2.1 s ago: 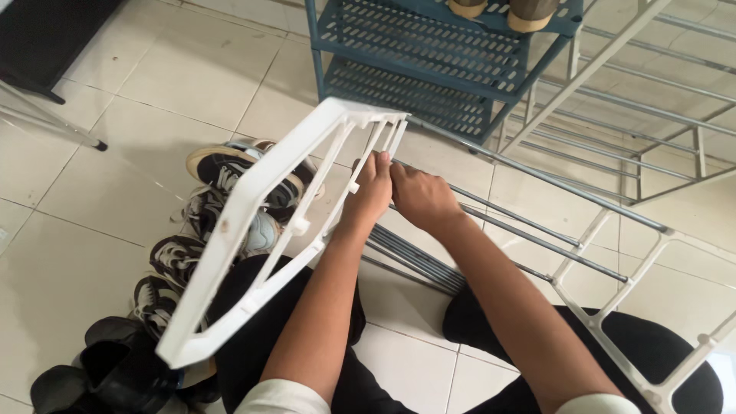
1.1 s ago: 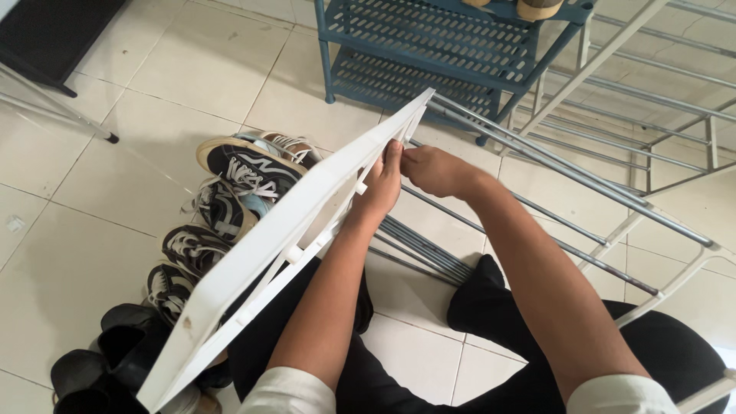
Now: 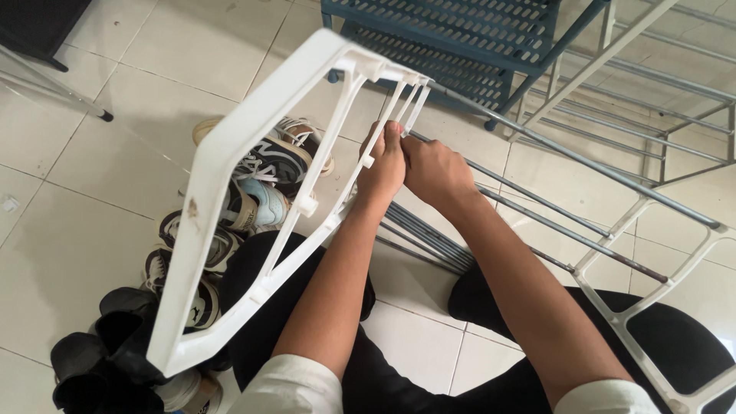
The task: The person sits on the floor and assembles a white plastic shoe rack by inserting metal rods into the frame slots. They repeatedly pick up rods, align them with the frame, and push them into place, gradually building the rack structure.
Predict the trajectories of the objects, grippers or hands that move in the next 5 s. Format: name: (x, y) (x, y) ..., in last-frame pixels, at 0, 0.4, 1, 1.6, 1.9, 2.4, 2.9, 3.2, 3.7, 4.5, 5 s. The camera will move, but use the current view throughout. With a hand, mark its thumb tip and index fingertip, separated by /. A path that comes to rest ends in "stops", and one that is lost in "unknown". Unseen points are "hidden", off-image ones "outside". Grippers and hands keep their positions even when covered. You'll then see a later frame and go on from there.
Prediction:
white plastic shoe rack with metal rods: (483, 190) (463, 182) (458, 174) (448, 148) (427, 153) (422, 155) (427, 154) (421, 154) (416, 160) (414, 178) (453, 159)
gray metal rod: (529, 213) (509, 191) (470, 166) (435, 159) (409, 170) (407, 186) (406, 179) (404, 191) (415, 174) (397, 176) (444, 154)
left hand: (393, 128)/(398, 132) (404, 131)/(382, 131) (360, 121)/(353, 128) (340, 119)/(310, 103) (443, 183)/(441, 142) (535, 209)/(532, 204) (538, 209)/(530, 209) (543, 207)/(530, 211) (543, 196)/(533, 194) (511, 208)/(505, 200) (495, 199)/(508, 199)
right hand: (401, 156)/(406, 155) (442, 175)/(455, 168) (575, 215)/(641, 216) (566, 198)/(565, 203) (552, 208)/(544, 212) (544, 209)/(540, 215) (566, 195)/(541, 201) (561, 190)/(542, 204) (557, 186)/(540, 193) (535, 186)/(522, 198) (543, 203)/(530, 213)

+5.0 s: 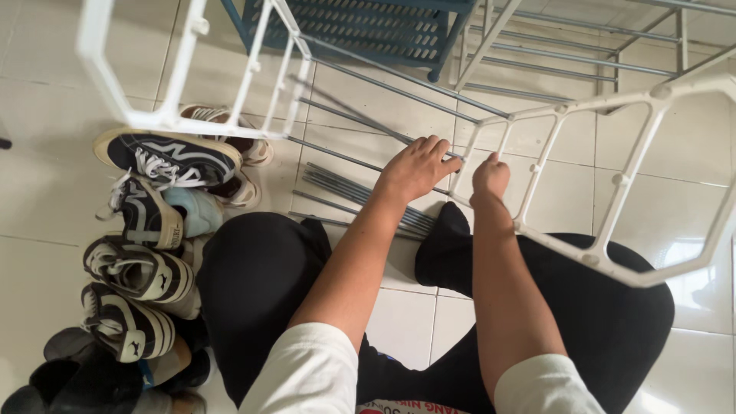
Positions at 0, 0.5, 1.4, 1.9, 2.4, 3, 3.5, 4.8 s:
white plastic shoe rack with metal rods: (397, 121) (408, 105) (396, 123) (396, 123) (396, 123) (396, 123) (396, 123) (409, 118)
gray metal rod: (374, 123) (364, 127) (347, 120) (371, 179) (382, 198) hidden hidden hidden
gray metal rod: (403, 76) (403, 76) (403, 76) (403, 76) (403, 76) (403, 76) (403, 76) (458, 69)
bunch of gray metal rods: (359, 201) (359, 201) (359, 201) (359, 201) (359, 201) (352, 202) (350, 214) (363, 251)
left hand: (434, 164)/(448, 162) (399, 161)/(416, 149) (311, 96)/(302, 88) (288, 174)/(277, 171) (285, 191)/(275, 185) (298, 196)/(291, 191) (304, 196)/(298, 192) (314, 111)/(302, 132)
right hand: (496, 153)/(485, 165) (476, 140)/(506, 130) (373, 152)/(380, 147) (396, 200)/(400, 197) (392, 203)/(392, 197) (391, 208)/(384, 201) (384, 211)/(381, 195) (505, 76)/(514, 70)

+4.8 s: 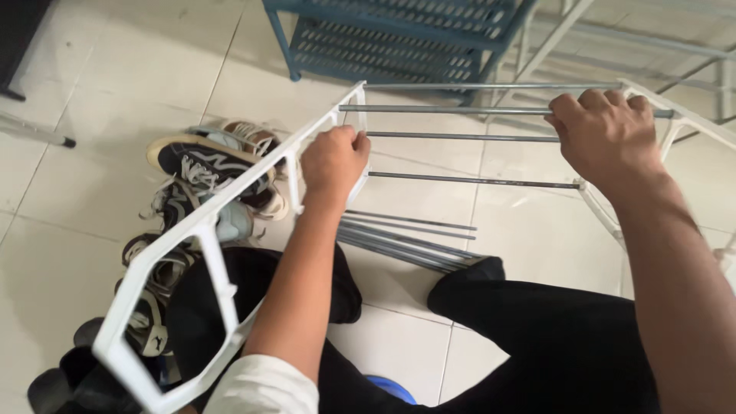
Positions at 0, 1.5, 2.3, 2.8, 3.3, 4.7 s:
white plastic shoe rack with metal rods: (454, 149) (493, 156) (485, 157) (510, 174) (507, 163) (527, 175)
gray metal rod: (506, 110) (563, 118) (544, 132) (560, 162) (557, 153) (562, 156)
left hand: (370, 134)/(355, 150) (356, 40)/(356, 41) (356, 39)/(353, 59) (435, 52)/(415, 50) (411, 43)/(412, 54) (466, 41)/(450, 57)
right hand: (551, 121)/(559, 117) (433, 95)/(457, 74) (433, 88)/(457, 100) (431, 97)/(434, 87) (412, 85)/(416, 57) (441, 105)/(441, 81)

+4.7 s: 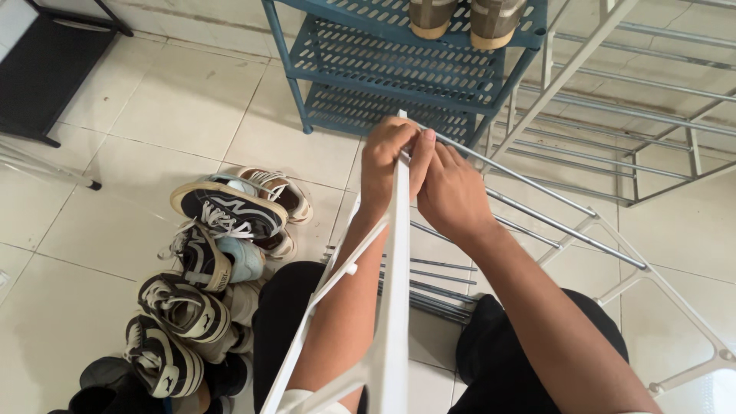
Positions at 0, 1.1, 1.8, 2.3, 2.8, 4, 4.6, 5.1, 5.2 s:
white plastic shoe rack with metal rods: (495, 224) (470, 208) (467, 228) (457, 231) (451, 232) (455, 233) (448, 229) (448, 216) (445, 211)
gray metal rod: (523, 208) (512, 190) (545, 227) (520, 201) (518, 207) (521, 216) (502, 199) (495, 156) (481, 157)
left hand: (432, 126)/(423, 136) (386, 118)/(377, 111) (406, 121)/(401, 121) (378, 114)/(379, 119) (372, 119)/(374, 125) (364, 125)/(365, 133) (355, 122)/(364, 126) (347, 124)/(352, 126) (343, 123)/(344, 124)
right hand: (420, 169)/(418, 151) (384, 129)/(396, 130) (404, 136)/(410, 159) (393, 145)/(414, 152) (383, 147)/(388, 137) (378, 146)/(382, 149) (402, 166)/(426, 164) (430, 139)/(452, 135) (418, 143)/(436, 147)

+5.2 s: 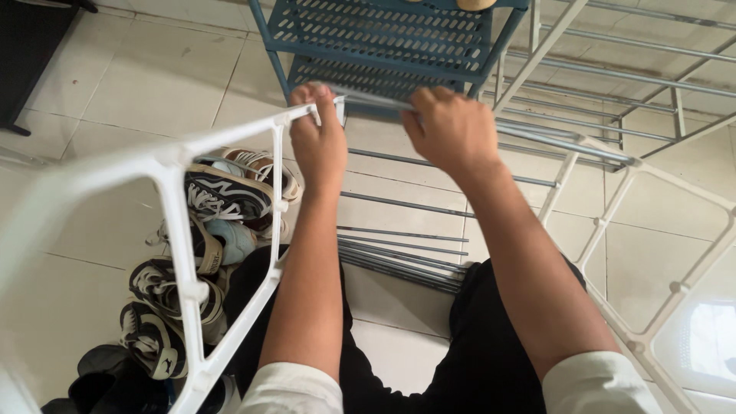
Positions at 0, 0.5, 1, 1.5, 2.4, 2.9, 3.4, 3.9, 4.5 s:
white plastic shoe rack with metal rods: (437, 178) (431, 170) (434, 166) (430, 159) (421, 154) (409, 148) (412, 152) (419, 165) (422, 170)
gray metal rod: (471, 120) (459, 120) (464, 117) (451, 112) (429, 103) (401, 92) (414, 107) (411, 114) (397, 125)
left hand: (326, 90)/(328, 91) (292, 83)/(306, 96) (307, 80)/(319, 93) (305, 79)/(311, 89) (308, 112)/(247, 97) (492, 168)/(509, 136) (612, 109)/(599, 102) (596, 113)/(577, 116) (586, 150)/(552, 145)
right hand: (406, 108)/(425, 111) (406, 120)/(436, 83) (554, 158)/(582, 193) (589, 132)/(627, 136) (628, 107)/(612, 93) (627, 99)/(607, 88) (641, 105)/(624, 89) (642, 109)/(606, 110) (628, 102)/(606, 105)

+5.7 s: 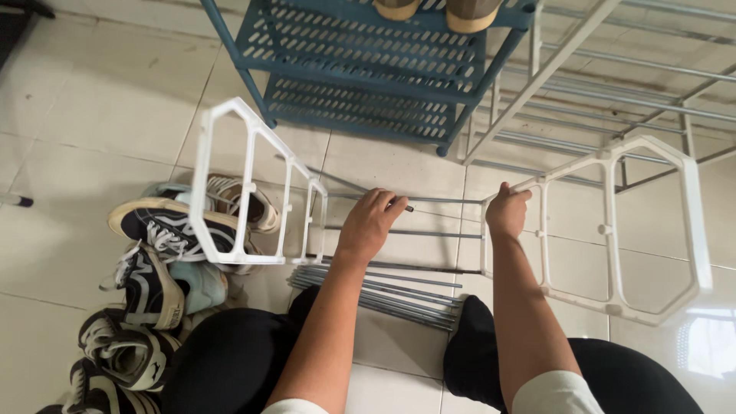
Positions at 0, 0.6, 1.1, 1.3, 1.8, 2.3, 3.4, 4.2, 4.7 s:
white plastic shoe rack with metal rods: (408, 224) (398, 220) (399, 219) (399, 219) (399, 219) (394, 214) (390, 204) (412, 225) (425, 245)
gray metal rod: (359, 189) (355, 191) (352, 194) (353, 237) (417, 281) (408, 274) hidden hidden hidden
left hand: (388, 214)/(401, 200) (369, 191)/(367, 172) (308, 178)/(303, 163) (314, 214)/(313, 209) (307, 256)/(289, 248) (312, 228)/(304, 216) (308, 239)/(298, 221) (313, 237)/(305, 213) (333, 249)/(340, 235)
right hand: (506, 184)/(520, 195) (456, 194)/(490, 175) (421, 214)/(416, 223) (421, 262)/(416, 272) (424, 286)/(428, 285) (419, 280)/(419, 275) (405, 283)/(394, 273) (402, 273)/(417, 279) (419, 299)/(428, 298)

